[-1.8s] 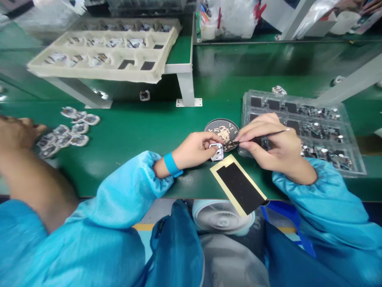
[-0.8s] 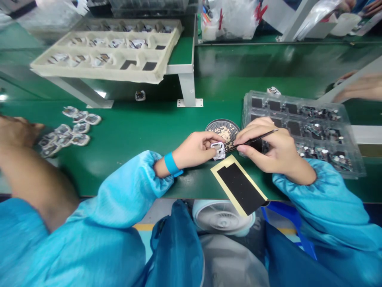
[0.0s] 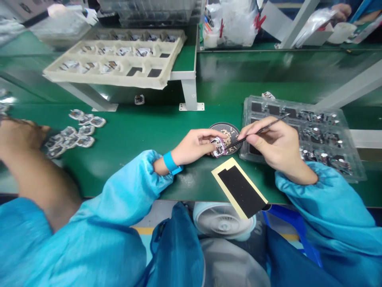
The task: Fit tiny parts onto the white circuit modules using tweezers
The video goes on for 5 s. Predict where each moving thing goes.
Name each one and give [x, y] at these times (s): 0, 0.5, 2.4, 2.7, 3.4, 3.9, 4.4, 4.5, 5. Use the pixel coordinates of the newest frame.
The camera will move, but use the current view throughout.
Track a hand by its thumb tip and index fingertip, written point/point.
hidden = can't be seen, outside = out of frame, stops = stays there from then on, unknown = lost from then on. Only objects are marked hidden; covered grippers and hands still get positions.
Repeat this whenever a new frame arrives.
black tweezers: [258, 132] [261, 132] [252, 107] [253, 112] [245, 123] [242, 125] [240, 128] [240, 131] [239, 132]
white circuit module: [218, 146] [220, 145] [211, 139] [214, 131] [215, 127] [218, 129] [218, 130] stops
small dark circuit board: hidden hidden [233, 111] [232, 118] [220, 128] [220, 129] [218, 131] stops
left hand: [221, 148]/[227, 138] [220, 140]/[227, 136] [218, 132]/[209, 129] [220, 128]/[211, 122] [206, 125]/[213, 116] [220, 139]/[217, 118] [222, 139]/[218, 121] [222, 139]/[220, 123] [224, 137]/[221, 132]
right hand: [247, 138]/[249, 135] [251, 138]/[253, 132] [238, 115]/[239, 112] [236, 127]/[236, 122] [226, 133]/[229, 136] [224, 130]/[227, 136] [221, 134]/[227, 122] [221, 135]/[225, 124] [221, 135]/[226, 139]

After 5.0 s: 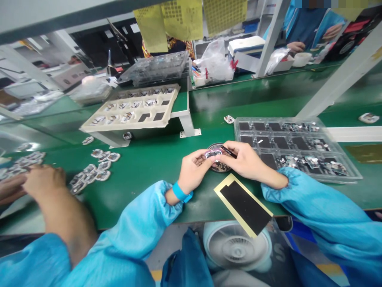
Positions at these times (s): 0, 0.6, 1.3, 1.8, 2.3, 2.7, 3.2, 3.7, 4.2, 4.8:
black tweezers: [229, 151] [230, 155] [237, 146] [229, 155] [236, 148] [233, 151] [228, 151] [231, 151] [232, 150] [234, 144]
white circuit module: [213, 154] [210, 156] [213, 155] [209, 157] [212, 156] [211, 155] [209, 157] [208, 158] [209, 156] [189, 148]
left hand: [218, 157]/[216, 153] [214, 159]/[216, 155] [217, 158]/[216, 155] [213, 160]/[215, 157] [215, 156]/[213, 155] [214, 159]/[213, 158] [215, 157]/[211, 160] [218, 157]/[211, 163] [215, 155]/[211, 158] [190, 147]/[191, 148]
right hand: [215, 156]/[221, 158] [219, 157]/[216, 155] [224, 148]/[224, 146] [218, 160]/[216, 157] [221, 152]/[219, 148] [218, 156]/[216, 153] [215, 157]/[219, 156] [217, 158]/[214, 154] [219, 154]/[217, 152] [224, 144]/[224, 148]

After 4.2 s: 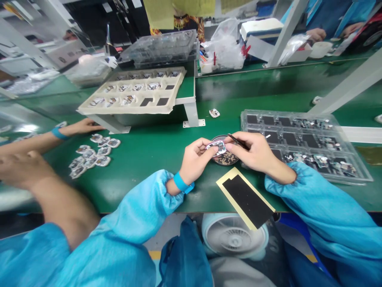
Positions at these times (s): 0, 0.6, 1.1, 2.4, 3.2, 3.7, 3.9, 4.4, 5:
black tweezers: [239, 143] [243, 137] [257, 125] [236, 156] [251, 147] [246, 151] [245, 148] [241, 156] [240, 154]
white circuit module: [217, 147] [194, 138] [168, 118] [149, 126] stops
white circuit module: [214, 113] [214, 113] [214, 113] [214, 113] [214, 113] [214, 113] [208, 121] [193, 138] [218, 158]
yellow sheet with black adhesive pads: [245, 199] [245, 199] [245, 199] [234, 187] [229, 188] stops
left hand: [221, 147]/[216, 149] [194, 137]/[195, 138] [173, 118]/[170, 128] [234, 208]/[244, 197] [200, 154]/[202, 164] unknown
right hand: [226, 146]/[223, 144] [231, 136]/[231, 140] [254, 115]/[247, 129] [230, 157]/[229, 159] [242, 142]/[244, 152] [240, 162]/[241, 161] [236, 160]/[236, 158] [232, 165]/[230, 162] [230, 162]/[229, 160]

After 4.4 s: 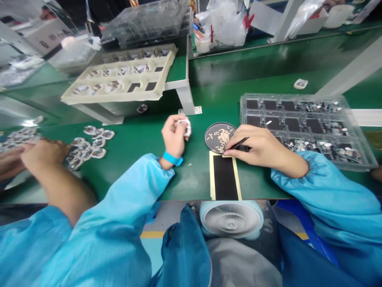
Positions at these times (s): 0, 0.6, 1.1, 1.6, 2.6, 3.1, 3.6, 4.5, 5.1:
black tweezers: [237, 144] [236, 142] [248, 136] [248, 138] [252, 135] [227, 149] [228, 146] [229, 147] [224, 137]
white circuit module: [184, 127] [211, 147] [208, 146] [209, 148] [210, 146] [191, 153] [194, 157] stops
left hand: [185, 120]/[185, 119] [217, 145]/[215, 141] [219, 146]/[214, 141] [217, 146]/[215, 141] [214, 146]/[215, 140] [198, 153]/[208, 155] [199, 159]/[212, 159] [195, 158]/[208, 158] [196, 159]/[209, 160]
right hand: [227, 154]/[226, 151] [226, 151]/[226, 148] [231, 144]/[232, 143] [229, 146]/[229, 145] [231, 147]/[233, 146] [216, 156]/[216, 154] [216, 153]/[217, 153] [217, 153]/[217, 152] [213, 145]/[218, 146]

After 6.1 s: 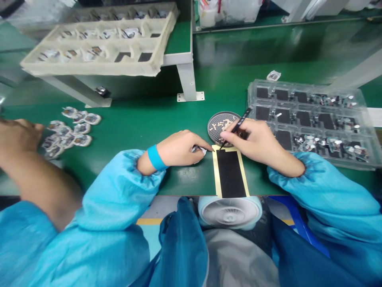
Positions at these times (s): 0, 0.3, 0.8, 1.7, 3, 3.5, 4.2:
black tweezers: [235, 128] [275, 117] [256, 127] outside [259, 106] [255, 112] [255, 110]
white circuit module: [199, 151] [211, 143] [213, 138] [210, 134] [221, 118] [227, 118] [227, 118]
left hand: [201, 151]/[214, 149] [214, 140]/[220, 133] [212, 142]/[220, 128] [223, 138]/[218, 128] [214, 115]/[223, 106] [224, 129]/[230, 105] [225, 127]/[229, 106]
right hand: [224, 133]/[227, 137] [267, 114]/[247, 134] [232, 137]/[229, 134] [381, 44]/[322, 86] [241, 117]/[244, 123] [235, 119]/[240, 127] [235, 119]/[242, 127]

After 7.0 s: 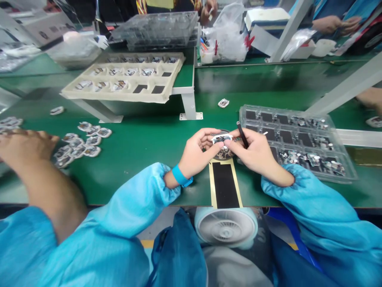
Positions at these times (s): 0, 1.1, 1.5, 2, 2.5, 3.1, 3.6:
black tweezers: [242, 135] [246, 137] [242, 147] [237, 141] [264, 132] [245, 142] [256, 137]
white circuit module: [221, 140] [220, 144] [221, 142] [207, 136] [184, 121] [160, 106] [160, 106]
white circuit module: [223, 103] [223, 103] [223, 103] [223, 103] [223, 103] [223, 126] [223, 145]
left hand: [226, 144]/[222, 137] [221, 147]/[220, 147] [220, 146]/[220, 146] [205, 137]/[207, 136] [177, 115]/[171, 117] [216, 104]/[208, 101] [217, 147]/[221, 144]
right hand: [223, 144]/[225, 141] [229, 142]/[228, 140] [229, 148]/[224, 144] [227, 141]/[227, 140] [266, 119]/[247, 133] [236, 154]/[240, 155] [239, 144]/[238, 141]

